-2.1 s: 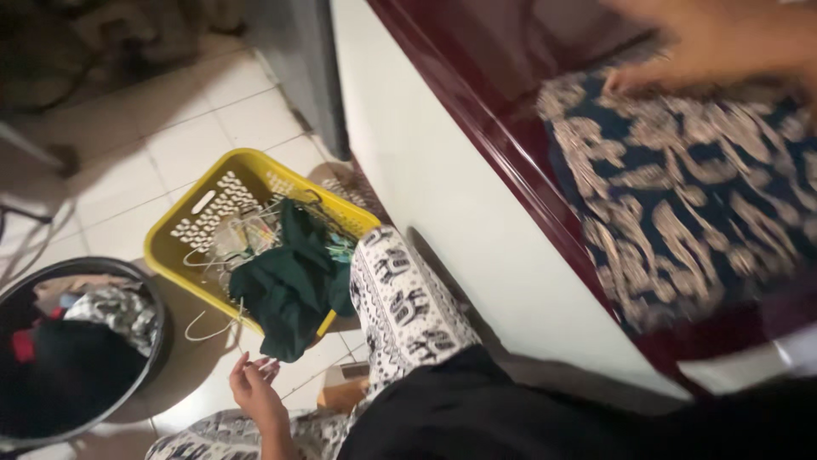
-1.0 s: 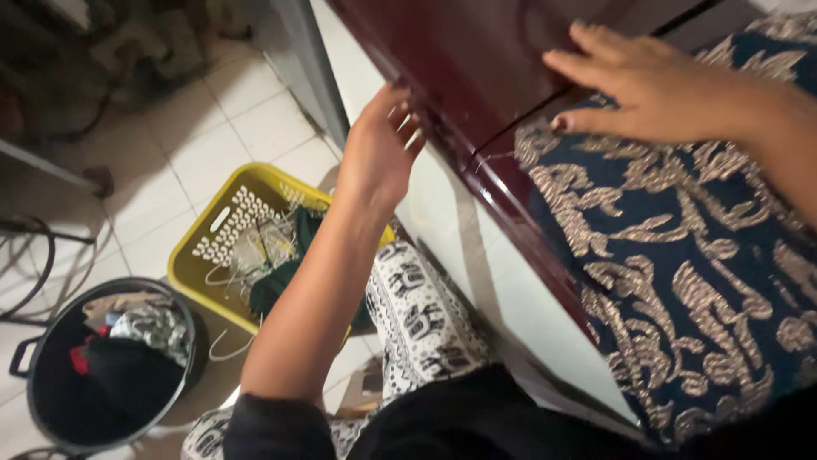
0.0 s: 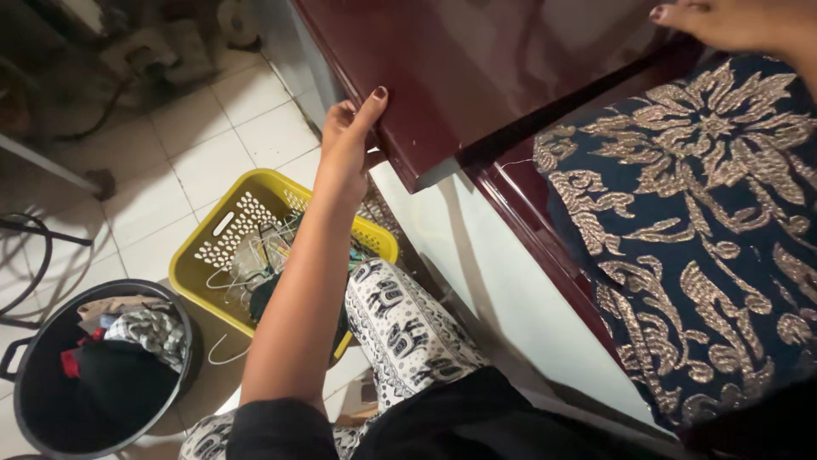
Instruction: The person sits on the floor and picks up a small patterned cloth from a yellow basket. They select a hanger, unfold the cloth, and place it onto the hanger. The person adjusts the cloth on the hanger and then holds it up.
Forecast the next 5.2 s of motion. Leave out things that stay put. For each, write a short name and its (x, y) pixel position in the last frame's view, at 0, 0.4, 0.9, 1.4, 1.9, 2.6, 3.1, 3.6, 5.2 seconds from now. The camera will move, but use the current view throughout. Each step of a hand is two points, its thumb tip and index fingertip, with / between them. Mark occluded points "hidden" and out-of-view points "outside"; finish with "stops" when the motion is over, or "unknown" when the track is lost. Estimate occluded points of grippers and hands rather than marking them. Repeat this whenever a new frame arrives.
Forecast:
maroon washing machine lid: (485, 51) (461, 41) (495, 28) (524, 48) (543, 55) (528, 59) (515, 48) (503, 45) (527, 55)
left hand: (376, 93)/(371, 103) (368, 94)/(343, 82) (395, 81)/(370, 61) (430, 83)/(386, 73) (460, 97)/(407, 81) (456, 99)/(399, 78) (460, 120)/(402, 83) (492, 145)/(428, 86) (365, 234)/(349, 214)
right hand: (654, 24)/(663, 17) (666, 15)/outside (695, 26)/outside (624, 50)/(640, 7) (607, 60)/(618, 14) (590, 72)/(599, 28) (604, 61)/(626, 25) (625, 87)/outside (633, 65)/outside

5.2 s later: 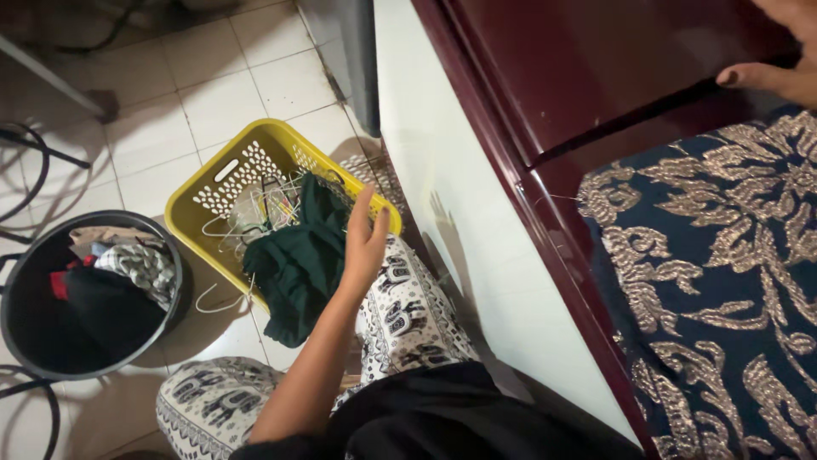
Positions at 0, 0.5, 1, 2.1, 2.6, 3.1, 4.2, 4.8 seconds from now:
maroon washing machine lid: (606, 51) (567, 82) stops
dark green garment: (300, 266) (300, 266) (300, 266) (306, 280) (304, 269) (332, 263) (339, 291) (335, 292)
white wire hanger: (243, 296) (243, 296) (243, 296) (243, 296) (243, 296) (313, 306) (299, 320) (312, 332)
left hand: (386, 210)/(373, 186) (329, 282)/(331, 272) (313, 331)/(313, 325) (310, 334)/(292, 338) (296, 316)/(297, 317) (340, 313)/(336, 305) (311, 322)/(309, 324) (292, 324)/(294, 318)

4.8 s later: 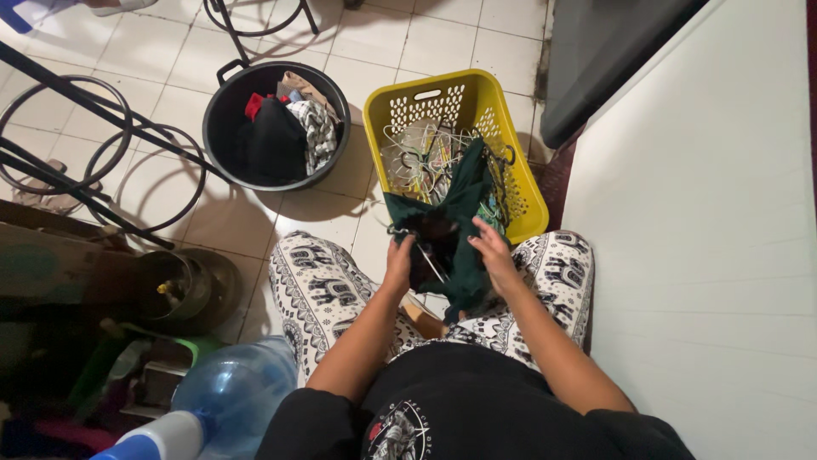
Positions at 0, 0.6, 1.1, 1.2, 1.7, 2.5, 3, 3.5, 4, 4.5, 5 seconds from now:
dark green garment: (453, 233) (458, 228) (453, 214) (456, 214) (584, 123) (606, 148) (567, 164) stops
white wire hanger: (424, 253) (432, 239) (429, 233) (428, 230) (711, 93) (775, 98) (675, 125) stops
left hand: (410, 236)/(412, 232) (437, 247)/(433, 236) (394, 223)/(386, 209) (386, 217)/(377, 205) (399, 226)/(403, 218) (407, 230)/(412, 226) (409, 223)/(416, 221) (406, 240)/(407, 239) (405, 246)/(405, 249) (437, 268)/(432, 264) (452, 279)/(447, 269)
right hand: (471, 239)/(474, 219) (440, 274)/(445, 245) (452, 266)/(443, 257) (451, 266)/(442, 259) (677, 97)/(664, 79) (745, 94)/(740, 81) (693, 138)/(733, 123) (449, 263)/(443, 248) (450, 274)/(446, 262) stops

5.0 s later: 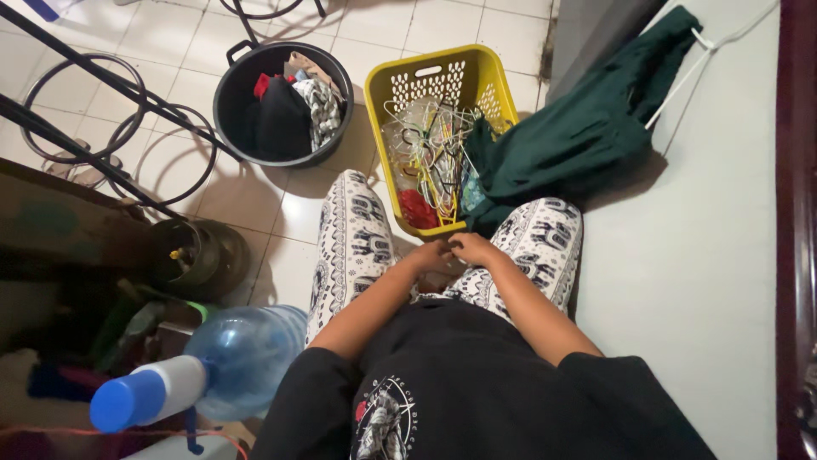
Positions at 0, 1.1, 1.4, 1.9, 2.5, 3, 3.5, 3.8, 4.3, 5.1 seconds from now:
small turquoise patterned cloth: (472, 194) (472, 194) (472, 194) (472, 194) (472, 194) (476, 166) (462, 170) (439, 178) (447, 181) (433, 183)
left hand: (458, 256)/(453, 247) (453, 243)/(445, 241) (459, 250)/(454, 243) (455, 268)/(448, 259) (452, 275)/(439, 255) (456, 273)/(444, 250) (458, 271)/(447, 248) (461, 270)/(449, 249) (463, 267)/(449, 249) (459, 241)/(442, 224)
right hand: (450, 250)/(446, 239) (455, 256)/(450, 245) (451, 245)/(446, 233) (463, 243)/(458, 230) (514, 196)/(517, 198) (466, 207)/(466, 203) (456, 211)/(456, 214) (429, 199)/(428, 196) (447, 201)/(449, 198) (461, 200)/(459, 190)

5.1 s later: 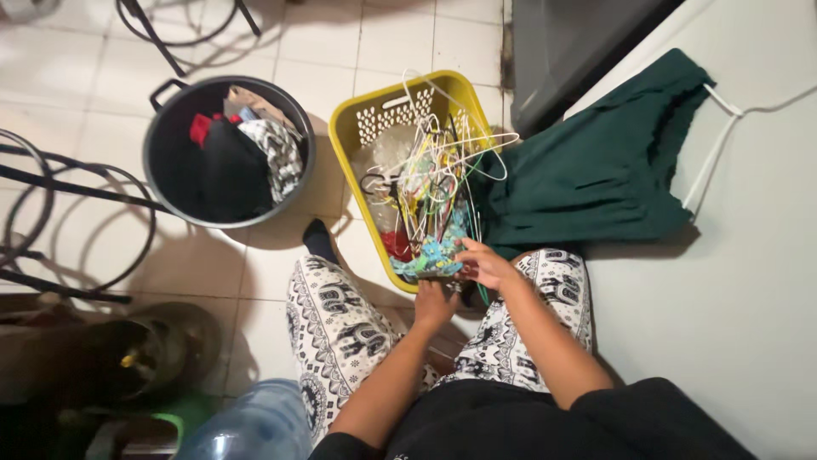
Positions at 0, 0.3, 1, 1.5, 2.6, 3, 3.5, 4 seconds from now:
small turquoise patterned cloth: (437, 256) (456, 278) (481, 308) (487, 332) (449, 313) (443, 312) (443, 312) (447, 306)
left hand: (457, 296)/(436, 277) (442, 298)/(420, 266) (441, 284)/(444, 284) (447, 295)/(452, 297) (429, 285)/(426, 285) (428, 288)/(424, 288) (427, 290)/(422, 290) (424, 289)/(417, 290)
right hand: (458, 256)/(453, 244) (472, 274)/(467, 259) (490, 260)/(483, 256) (488, 258)/(488, 251) (476, 271)/(471, 273) (472, 273)/(467, 267) (475, 273)/(471, 266) (481, 282)/(476, 277)

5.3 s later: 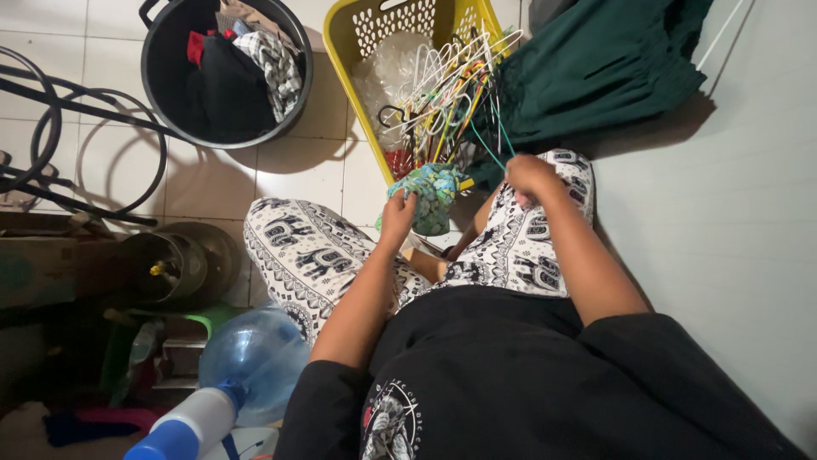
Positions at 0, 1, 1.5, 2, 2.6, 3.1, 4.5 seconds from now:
teal wire hanger: (493, 134) (471, 108) (493, 95) (476, 120) (493, 120) (509, 97) (488, 130)
tangled bunch of hangers: (449, 96) (429, 101) (440, 91) (433, 102) (449, 106) (451, 87) (457, 107)
right hand: (510, 177)/(510, 186) (481, 134)/(475, 139) (505, 134)/(498, 137) (485, 155)/(478, 159) (492, 157)/(486, 157) (529, 143)/(519, 141) (473, 172)/(471, 164)

